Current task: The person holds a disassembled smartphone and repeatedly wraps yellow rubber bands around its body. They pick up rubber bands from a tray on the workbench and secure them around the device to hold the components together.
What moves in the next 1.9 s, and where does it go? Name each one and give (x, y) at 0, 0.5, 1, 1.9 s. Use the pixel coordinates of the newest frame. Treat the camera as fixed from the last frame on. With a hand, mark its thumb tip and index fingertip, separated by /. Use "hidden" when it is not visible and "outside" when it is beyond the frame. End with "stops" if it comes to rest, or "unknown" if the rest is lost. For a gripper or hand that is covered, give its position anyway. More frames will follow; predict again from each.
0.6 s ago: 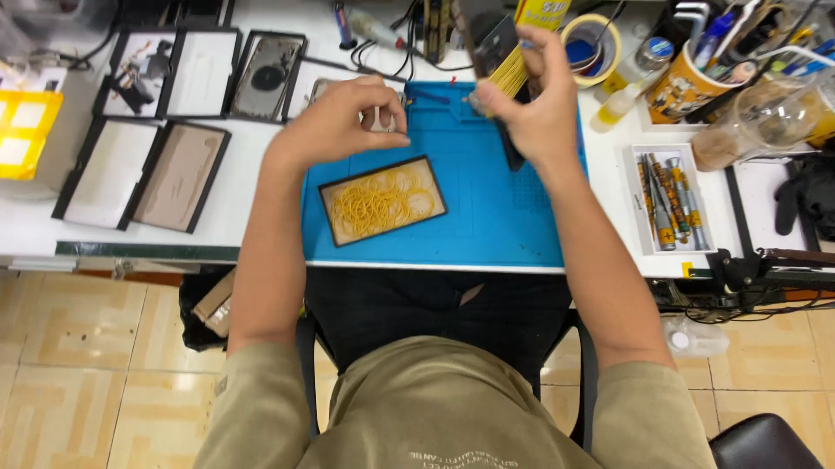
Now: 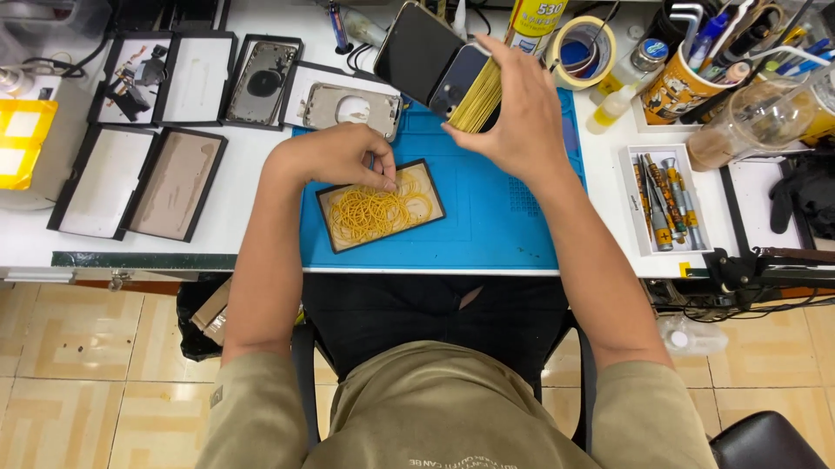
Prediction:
flip smartphone wrapped in yellow rubber bands: (446, 72) (481, 42) (457, 59) (439, 79)
left hand: (394, 191)/(391, 189) (362, 123)/(363, 122) (432, 239)/(432, 220) (487, 263)/(458, 228)
right hand: (443, 128)/(481, 39) (457, 94)/(503, 29) (445, 113)/(482, 49) (438, 140)/(465, 70)

